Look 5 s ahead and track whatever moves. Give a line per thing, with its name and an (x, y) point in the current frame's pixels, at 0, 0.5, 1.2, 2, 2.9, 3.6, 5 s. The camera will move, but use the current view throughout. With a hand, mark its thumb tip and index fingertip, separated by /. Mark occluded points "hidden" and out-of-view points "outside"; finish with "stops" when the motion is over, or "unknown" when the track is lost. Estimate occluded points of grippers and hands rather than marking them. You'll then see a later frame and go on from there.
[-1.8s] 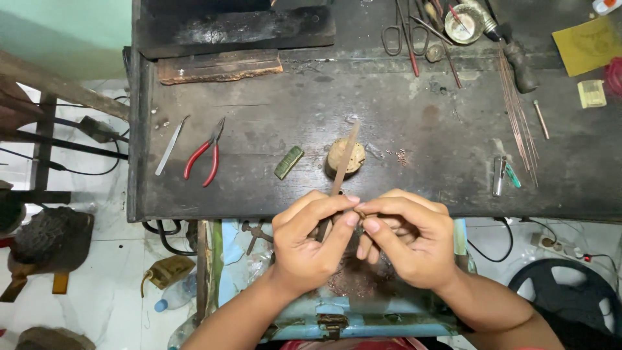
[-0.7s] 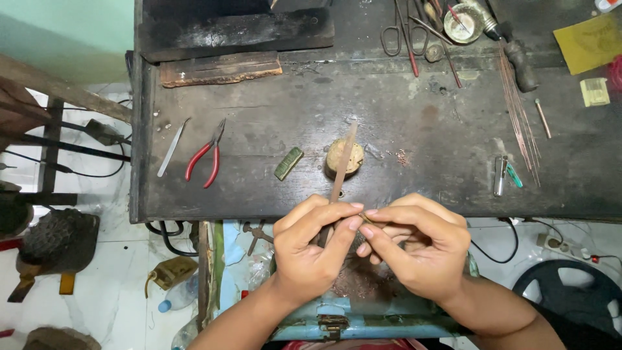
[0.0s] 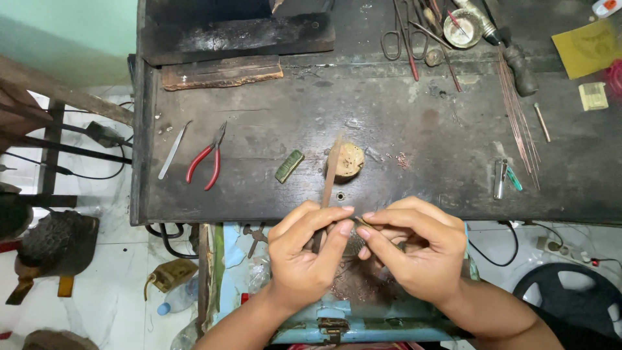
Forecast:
flat metal hand file: (328, 193) (320, 195) (326, 203) (318, 180) (336, 188) (323, 185) (320, 199)
small thin metal holding tool: (367, 225) (376, 187) (373, 186) (375, 195) (374, 182) (367, 198) (424, 164)
left hand: (348, 223)/(349, 211) (308, 216)/(315, 194) (318, 218)/(327, 199) (328, 202)/(326, 184) (332, 204)/(340, 188) (328, 205)/(330, 191) (328, 221)/(335, 208)
right hand: (361, 231)/(368, 218) (352, 181)/(353, 177) (350, 178)/(347, 176) (354, 189)/(353, 189) (355, 178)/(353, 186) (347, 190)/(352, 212) (414, 161)/(409, 160)

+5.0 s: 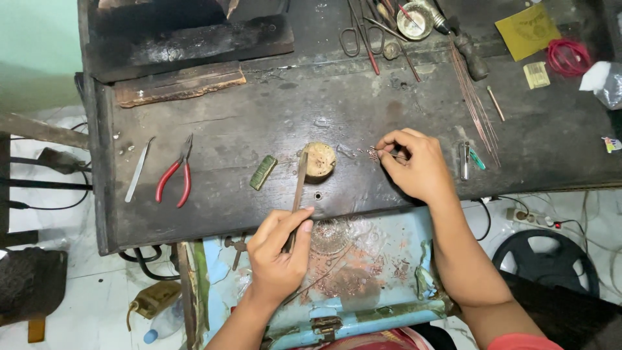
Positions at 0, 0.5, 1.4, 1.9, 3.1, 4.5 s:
flat metal hand file: (296, 201) (298, 204) (293, 205) (285, 201) (296, 200) (310, 199)
small thin metal holding tool: (394, 155) (392, 152) (344, 211) (333, 217) (344, 182) (345, 180)
left hand: (307, 223)/(312, 209) (309, 225)/(312, 211) (318, 222)/(311, 212) (303, 220)/(303, 214) (291, 221)/(288, 192) (303, 219)/(309, 197)
right hand: (384, 153)/(379, 152) (384, 154)/(378, 152) (330, 210)/(329, 209) (325, 221)/(315, 213) (328, 182)/(325, 177) (328, 176)/(322, 175)

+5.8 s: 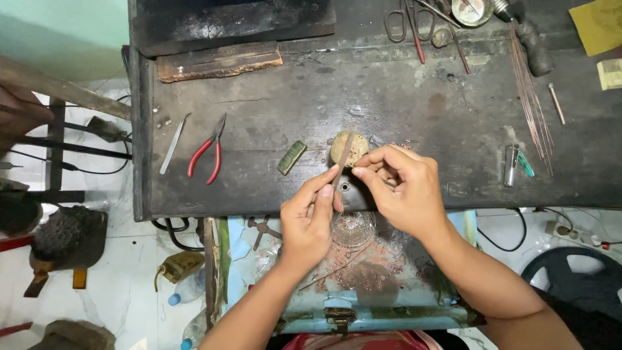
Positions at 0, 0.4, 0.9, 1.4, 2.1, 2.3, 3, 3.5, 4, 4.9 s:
flat metal hand file: (336, 177) (337, 182) (327, 168) (333, 186) (326, 176) (328, 186) (337, 186) (343, 167) (340, 179) (332, 182)
small thin metal holding tool: (379, 172) (378, 172) (369, 189) (364, 219) (366, 201) (374, 175) (372, 172) (373, 172) (372, 173) (377, 179)
left hand: (329, 188)/(340, 169) (327, 199)/(338, 182) (342, 194)/(341, 176) (351, 215)/(355, 210) (346, 200)/(349, 196) (320, 206)/(326, 179) (329, 207)/(337, 188) (331, 182)/(342, 163) (328, 198)/(338, 179) (329, 200)/(335, 178)
right hand: (361, 165)/(360, 164) (359, 167)/(357, 166) (359, 186)/(354, 186) (368, 218)/(359, 214) (362, 195)/(356, 195) (361, 171)/(357, 170) (361, 165)/(353, 166) (360, 165)/(350, 166) (359, 166)/(350, 165) (362, 171)/(362, 171)

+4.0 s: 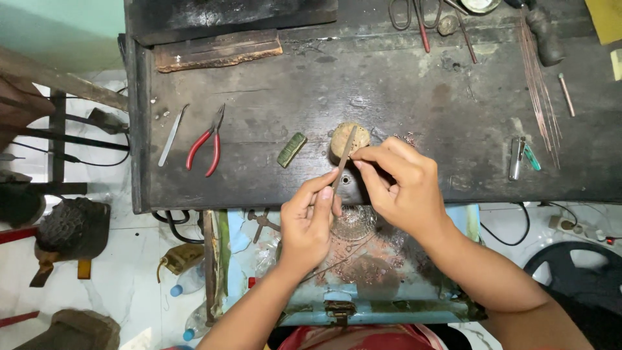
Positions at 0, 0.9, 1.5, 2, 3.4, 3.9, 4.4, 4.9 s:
flat metal hand file: (340, 171) (332, 174) (346, 160) (349, 144) (343, 190) (340, 186) (317, 179) (313, 181)
small thin metal holding tool: (373, 165) (378, 172) (380, 170) (381, 167) (431, 140) (434, 141) (377, 200) (359, 207)
left hand: (328, 191)/(338, 172) (328, 193)/(335, 171) (340, 180)/(349, 158) (343, 164)/(351, 145) (339, 214)/(353, 200) (337, 211)/(347, 199) (337, 204)/(335, 197) (331, 204)/(331, 198)
right hand: (360, 158)/(350, 157) (362, 163)/(363, 163) (361, 163)/(362, 166) (362, 161)/(361, 172) (422, 139)/(416, 133) (423, 138)/(416, 135) (363, 192)/(360, 195) (353, 201)/(343, 200)

